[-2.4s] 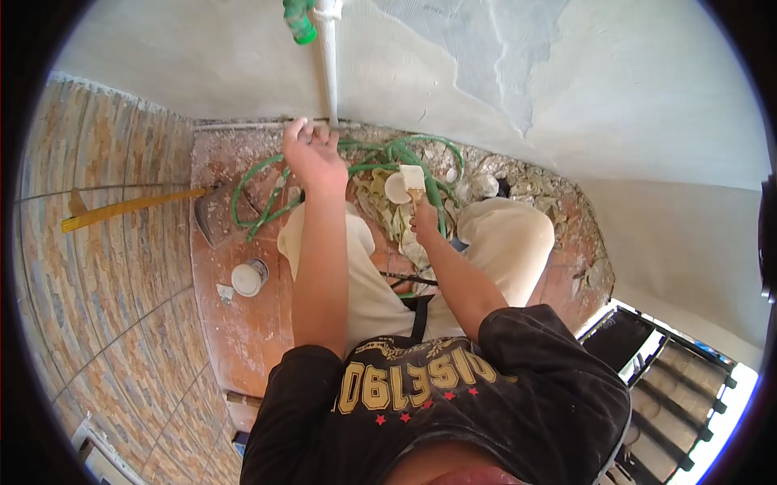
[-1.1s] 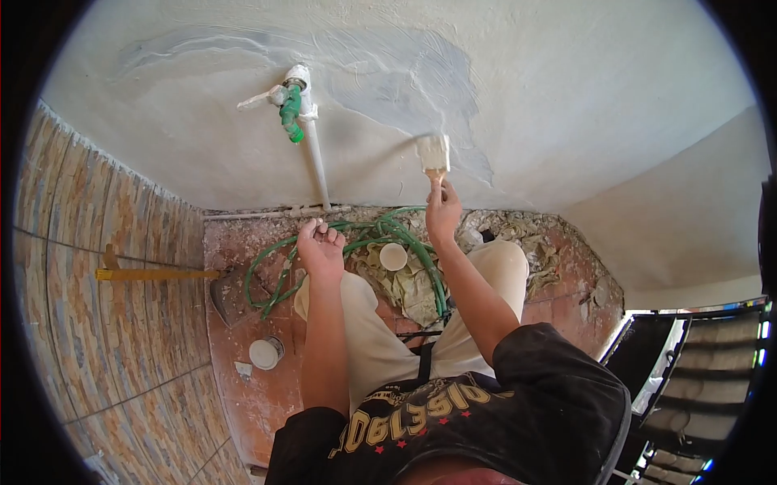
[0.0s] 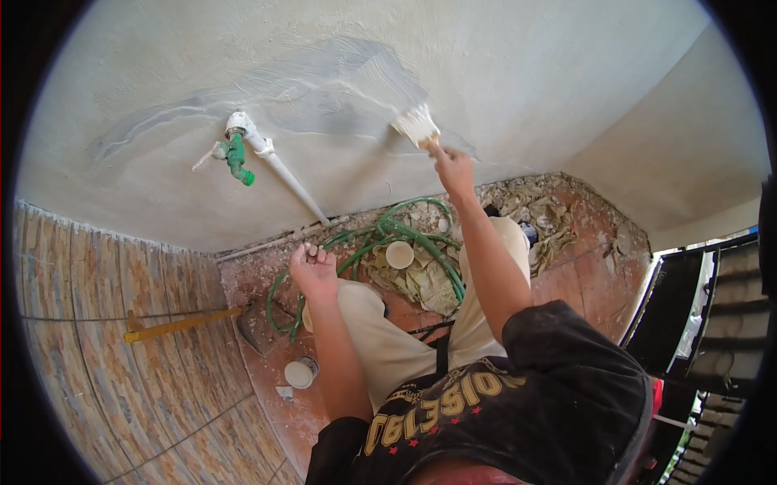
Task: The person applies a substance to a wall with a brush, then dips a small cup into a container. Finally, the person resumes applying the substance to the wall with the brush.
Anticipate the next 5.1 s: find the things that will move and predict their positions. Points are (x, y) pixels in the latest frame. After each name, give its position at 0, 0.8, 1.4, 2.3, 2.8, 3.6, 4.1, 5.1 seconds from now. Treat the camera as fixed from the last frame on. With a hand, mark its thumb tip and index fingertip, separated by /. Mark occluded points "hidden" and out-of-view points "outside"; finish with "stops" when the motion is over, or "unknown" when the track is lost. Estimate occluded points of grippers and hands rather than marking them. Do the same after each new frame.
wooden-handled paintbrush: (427, 138) (423, 136) (336, 103) (332, 120) (362, 143) (473, 160) (467, 180) (453, 177)
right hand: (433, 145)/(433, 156) (431, 144)/(436, 151) (352, 118)/(358, 123) (345, 134)/(351, 137) (366, 154)/(368, 159) (463, 167)/(460, 170) (464, 175)/(460, 177) (443, 184)/(442, 176)

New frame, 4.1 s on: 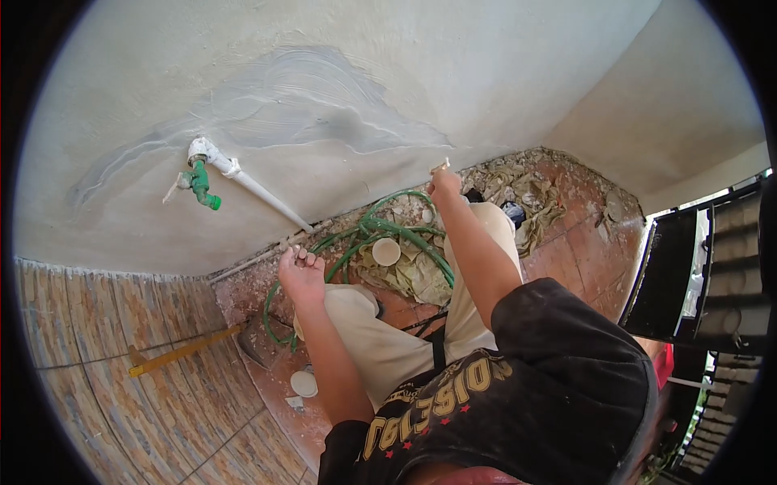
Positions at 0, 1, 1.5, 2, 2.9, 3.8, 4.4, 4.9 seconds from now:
wooden-handled paintbrush: (441, 169) (425, 168) (302, 130) (283, 147) (221, 144) (398, 142) (324, 92) (309, 98)
left hand: (290, 248)/(295, 251) (275, 251)/(285, 247) (273, 254)/(283, 250) (270, 261)/(279, 263) (273, 262)/(281, 266) (276, 255)/(282, 260) (280, 253)/(279, 256) (284, 253)/(283, 255)
right hand: (437, 163)/(433, 166) (414, 177)/(414, 168) (322, 150)/(319, 135) (298, 169)/(296, 152) (243, 173)/(237, 148) (407, 160)/(403, 148) (343, 117)/(340, 102) (328, 126)/(324, 109)

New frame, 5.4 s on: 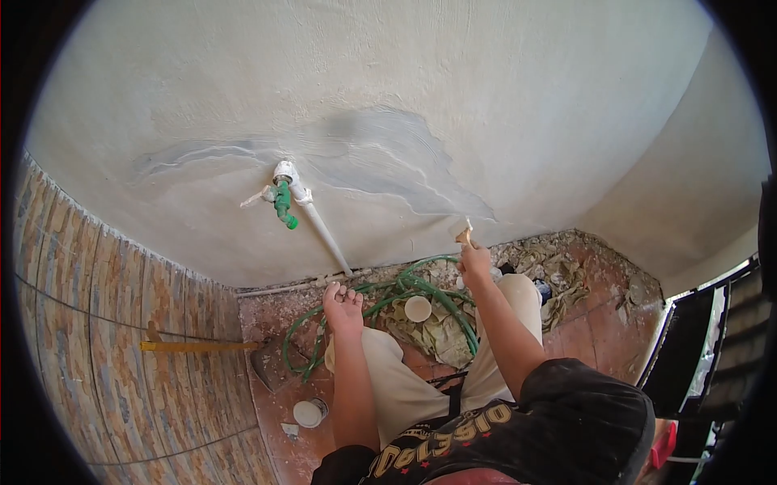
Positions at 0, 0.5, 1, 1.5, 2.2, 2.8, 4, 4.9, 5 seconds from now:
wooden-handled paintbrush: (465, 236) (450, 199) (396, 162) (382, 146) (398, 177) (401, 206) (392, 205) (377, 171) (427, 203)
right hand: (462, 243)/(463, 238) (454, 219)/(453, 208) (411, 191)/(405, 173) (403, 178)/(395, 162) (418, 202)/(419, 185) (411, 228)/(412, 214) (395, 223)/(394, 211) (388, 196)/(385, 185) (434, 221)/(432, 213)

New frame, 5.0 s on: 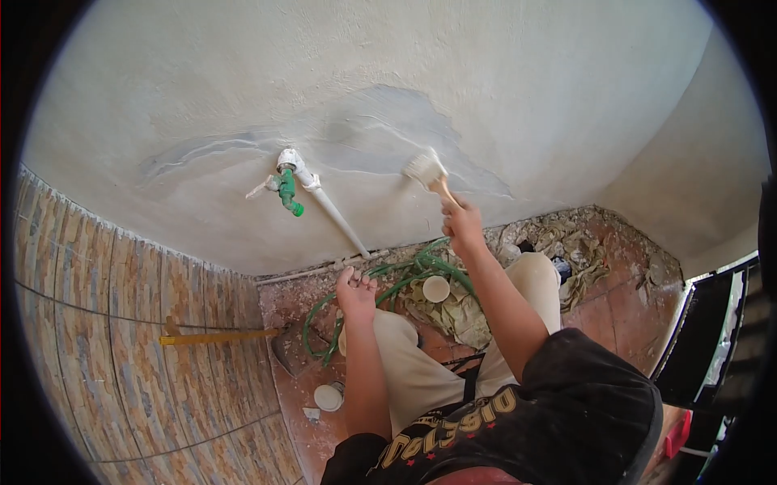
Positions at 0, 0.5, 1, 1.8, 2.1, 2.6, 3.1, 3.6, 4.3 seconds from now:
wooden-handled paintbrush: (437, 182) (363, 147) (417, 154) (355, 158) (485, 202) (330, 154) (449, 169) (365, 136) (424, 149)
right hand: (445, 200)/(443, 192) (375, 175)/(374, 162) (424, 178)/(422, 164) (384, 182)/(385, 163) (483, 216)/(482, 210) (349, 179)/(347, 158) (441, 188)/(445, 176) (382, 168)/(382, 153) (434, 177)/(438, 163)

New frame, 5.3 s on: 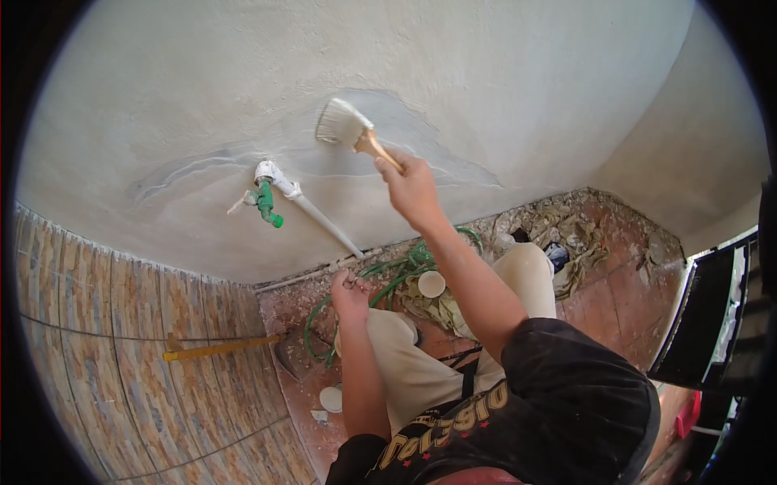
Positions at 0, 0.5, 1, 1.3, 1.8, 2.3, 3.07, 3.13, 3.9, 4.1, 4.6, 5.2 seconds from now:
wooden-handled paintbrush: (363, 138) (452, 184) (489, 191) (457, 185) (469, 197) (425, 197) (298, 184) (309, 188) (384, 220) (300, 172) (350, 184) (467, 201)
right hand: (380, 161)/(381, 156) (450, 197)/(448, 195) (489, 198)/(486, 200) (455, 198)/(457, 198) (470, 205)/(470, 203) (427, 208)/(426, 205) (314, 211)/(312, 198) (326, 215)/(325, 201) (385, 227)/(383, 224) (316, 192)/(311, 187) (366, 207)/(363, 197) (471, 211)/(471, 206)

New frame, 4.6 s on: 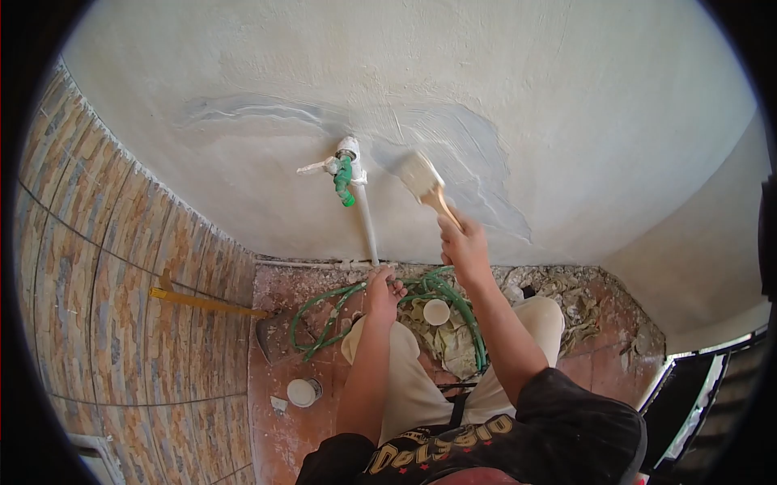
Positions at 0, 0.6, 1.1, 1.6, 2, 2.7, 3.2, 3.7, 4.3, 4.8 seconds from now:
wooden-handled paintbrush: (432, 193) (510, 245) (465, 218) (402, 164) (492, 234) (484, 194) (504, 202) (390, 137) (425, 140) (426, 135)
right hand: (442, 219)/(438, 209) (510, 254)/(510, 251) (474, 234)/(470, 231) (414, 191)/(412, 182) (491, 243)/(488, 239) (490, 214)/(484, 206) (506, 225)/(505, 217) (405, 162)/(406, 148) (445, 165)/(440, 145) (447, 157)/(445, 136)

